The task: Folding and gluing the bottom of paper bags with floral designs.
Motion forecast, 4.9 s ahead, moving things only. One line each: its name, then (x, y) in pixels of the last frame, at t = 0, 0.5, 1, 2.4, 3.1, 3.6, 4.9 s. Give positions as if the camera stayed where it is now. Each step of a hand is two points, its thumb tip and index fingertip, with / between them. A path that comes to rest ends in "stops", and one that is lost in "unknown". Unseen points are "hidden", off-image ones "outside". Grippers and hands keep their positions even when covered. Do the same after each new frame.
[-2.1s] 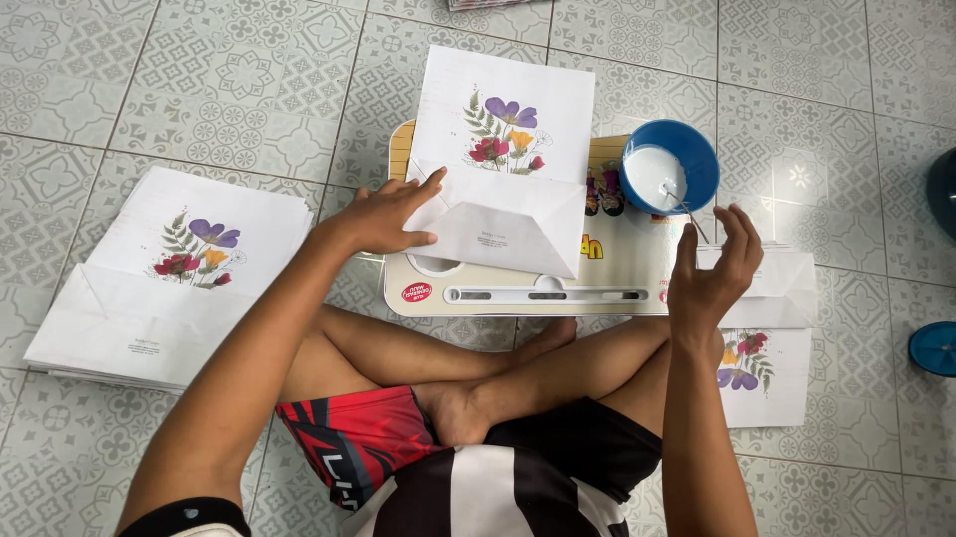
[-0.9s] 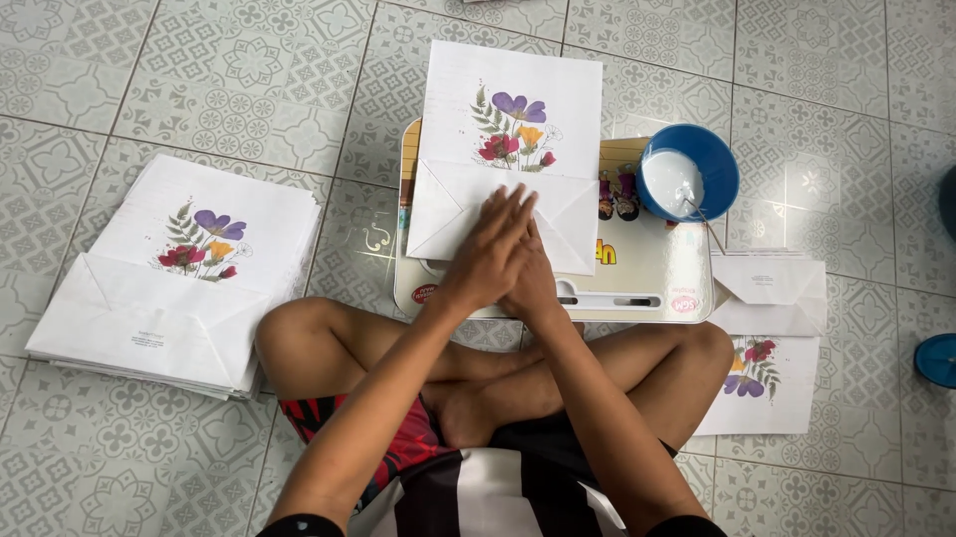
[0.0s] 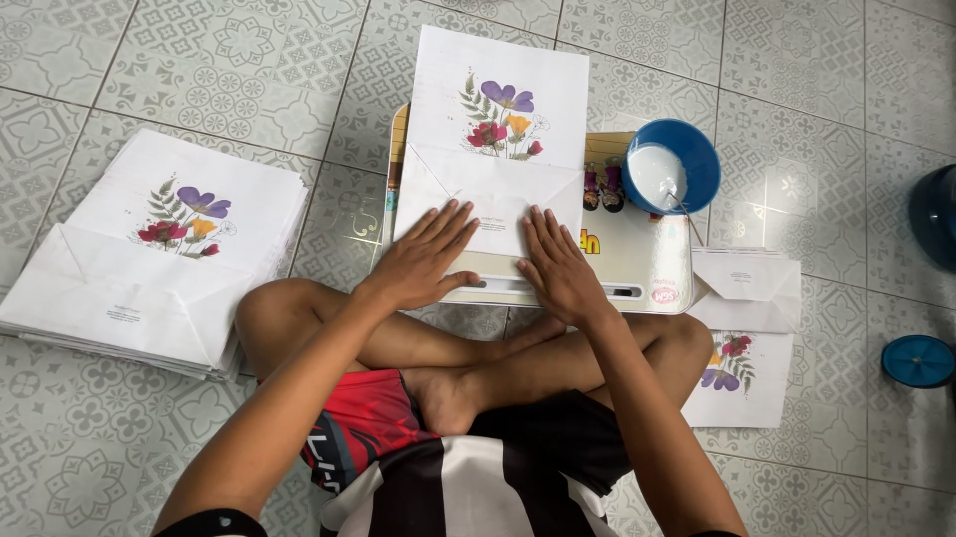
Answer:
white floral paper bag: (493, 146) (494, 151) (487, 182) (448, 224) (157, 253) (134, 263) (206, 249)
left hand: (474, 259)/(466, 210) (436, 275)/(422, 239) (409, 272)/(379, 235) (427, 333)/(446, 360) (76, 346)/(120, 368) (40, 285)/(13, 284) (95, 273)/(73, 241)
right hand: (532, 260)/(533, 217) (561, 283)/(558, 252) (562, 283)/(574, 262) (467, 113)/(482, 112) (207, 165)/(202, 135) (122, 263)/(92, 208) (139, 380)/(142, 309)

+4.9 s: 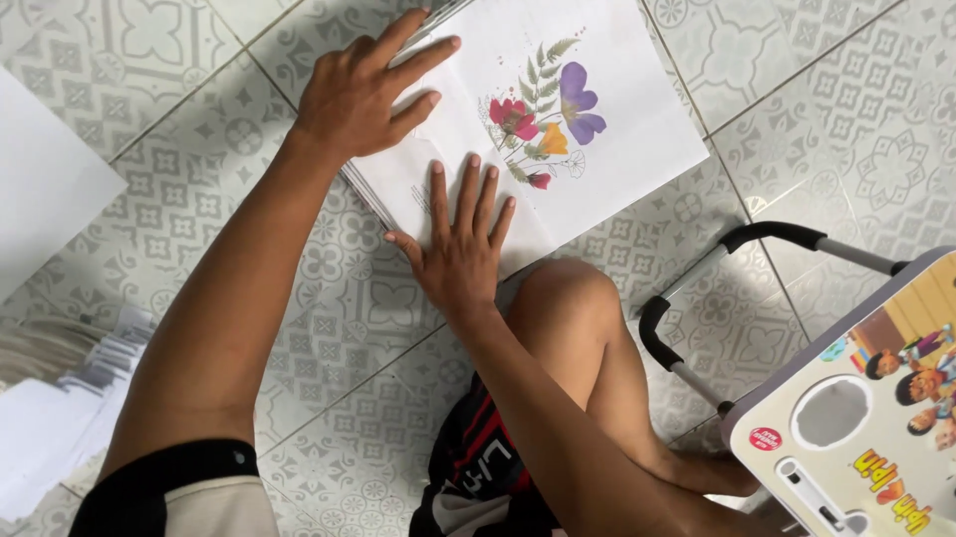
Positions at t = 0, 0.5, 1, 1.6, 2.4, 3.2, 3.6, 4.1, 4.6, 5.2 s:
left hand: (432, 86)/(452, 37) (449, 93)/(467, 41) (630, 434)/(657, 426) outside outside outside outside outside outside (824, 401)/(853, 401)
right hand: (384, 234)/(438, 165) (417, 222)/(461, 169) (776, 521)/(784, 475) outside outside outside outside outside outside (902, 512)/(913, 503)

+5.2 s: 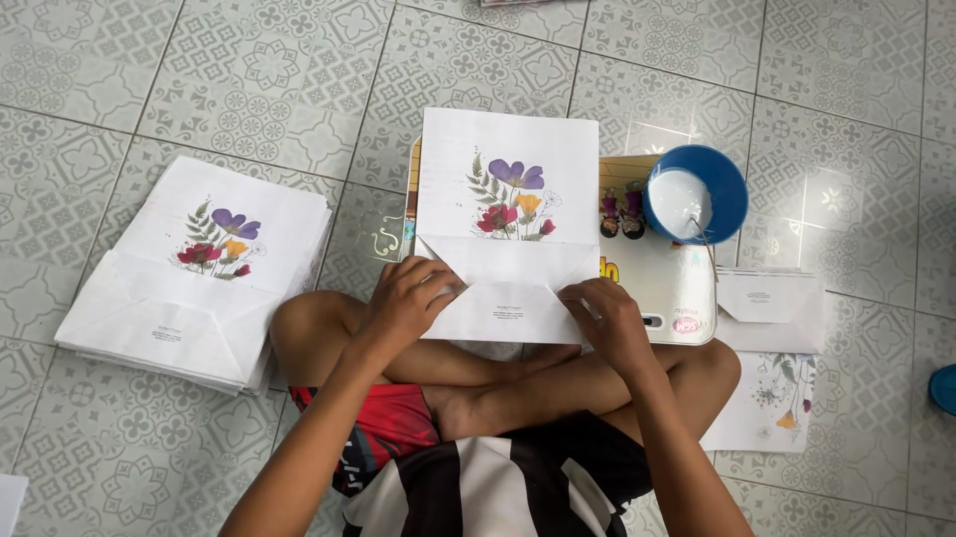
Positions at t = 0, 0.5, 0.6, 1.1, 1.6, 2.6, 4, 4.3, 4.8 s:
thin glue stick: (705, 243) (705, 243) (705, 243) (705, 243) (714, 238) (693, 218) (470, 234) (463, 232) (456, 237)
left hand: (451, 295)/(458, 282) (475, 345)/(484, 249) (476, 348)/(489, 247) (492, 331)/(490, 248) (490, 285)/(477, 240) (489, 282)/(467, 237) (494, 279)/(470, 237) stops
right hand: (571, 305)/(560, 296) (535, 333)/(540, 246) (529, 333)/(531, 242) (532, 331)/(543, 244) (699, 257)/(736, 253) (742, 258)/(735, 245) (552, 245)/(539, 242) (547, 231)/(534, 230) (539, 236)/(525, 235)

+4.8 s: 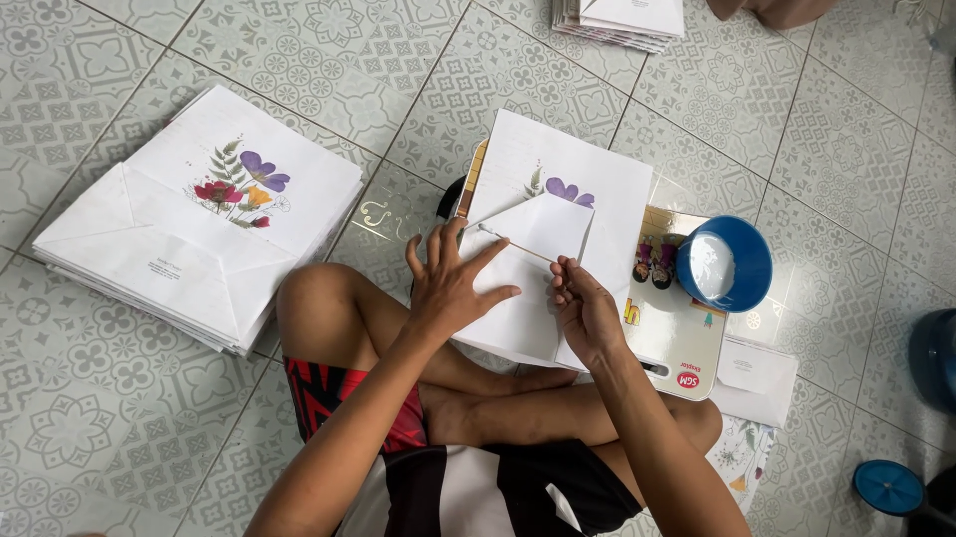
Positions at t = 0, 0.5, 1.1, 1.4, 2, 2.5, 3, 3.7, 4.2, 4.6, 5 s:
thin glue stick: (517, 245) (540, 237) (583, 220) (549, 232) (612, 227) (639, 249) (643, 275) (654, 308) (637, 262) (661, 245) (664, 226)
left hand: (520, 291)/(503, 243) (521, 290)/(506, 243) (521, 290)/(509, 242) (521, 290)/(509, 242) (522, 289)/(512, 242) (525, 289)/(516, 241) (527, 288)/(519, 241) (528, 289)/(518, 243) (526, 290)/(517, 243) (519, 281)/(514, 239) (525, 272)/(507, 195)
right hand: (574, 262)/(559, 257) (596, 258)/(582, 253) (634, 250)/(621, 243) (602, 255)/(588, 248) (660, 261)/(647, 253) (682, 291)/(670, 281) (683, 313)/(673, 303) (693, 346)/(682, 336) (678, 295)/(665, 286) (707, 288)/(692, 275) (715, 276)/(693, 263)

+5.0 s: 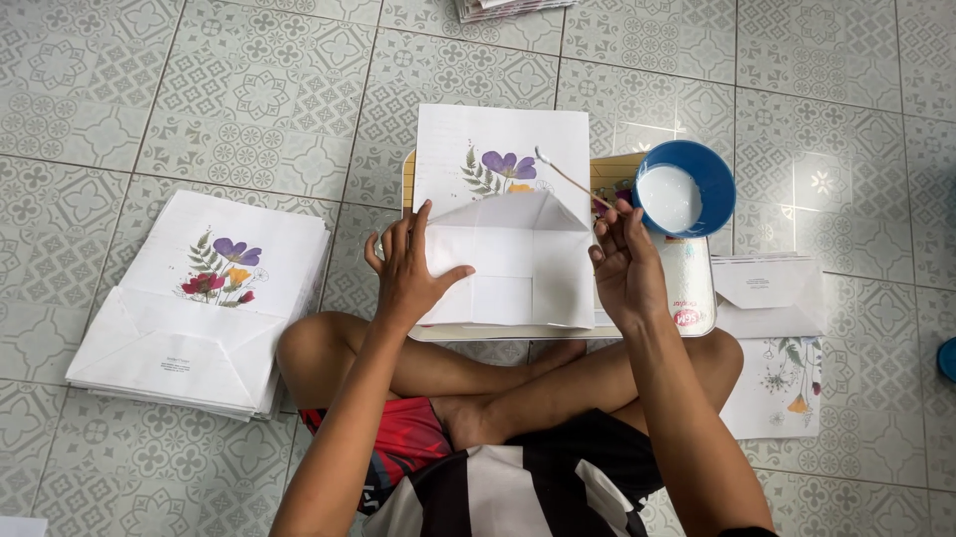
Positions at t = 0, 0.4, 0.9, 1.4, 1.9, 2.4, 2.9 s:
thin glue stick: (572, 179) (538, 155) (519, 166) (518, 174) (517, 173) (457, 188) (527, 164)
left hand: (475, 267)/(429, 203) (482, 286)/(451, 246) (475, 269)/(455, 252) (533, 278)/(534, 242) (477, 255)/(474, 217) stops
right hand: (643, 208)/(621, 202) (606, 173)/(586, 170) (578, 185)/(558, 183) (573, 187)/(553, 186) (577, 189)/(554, 185) (523, 187)/(504, 187) (586, 175)/(564, 173)

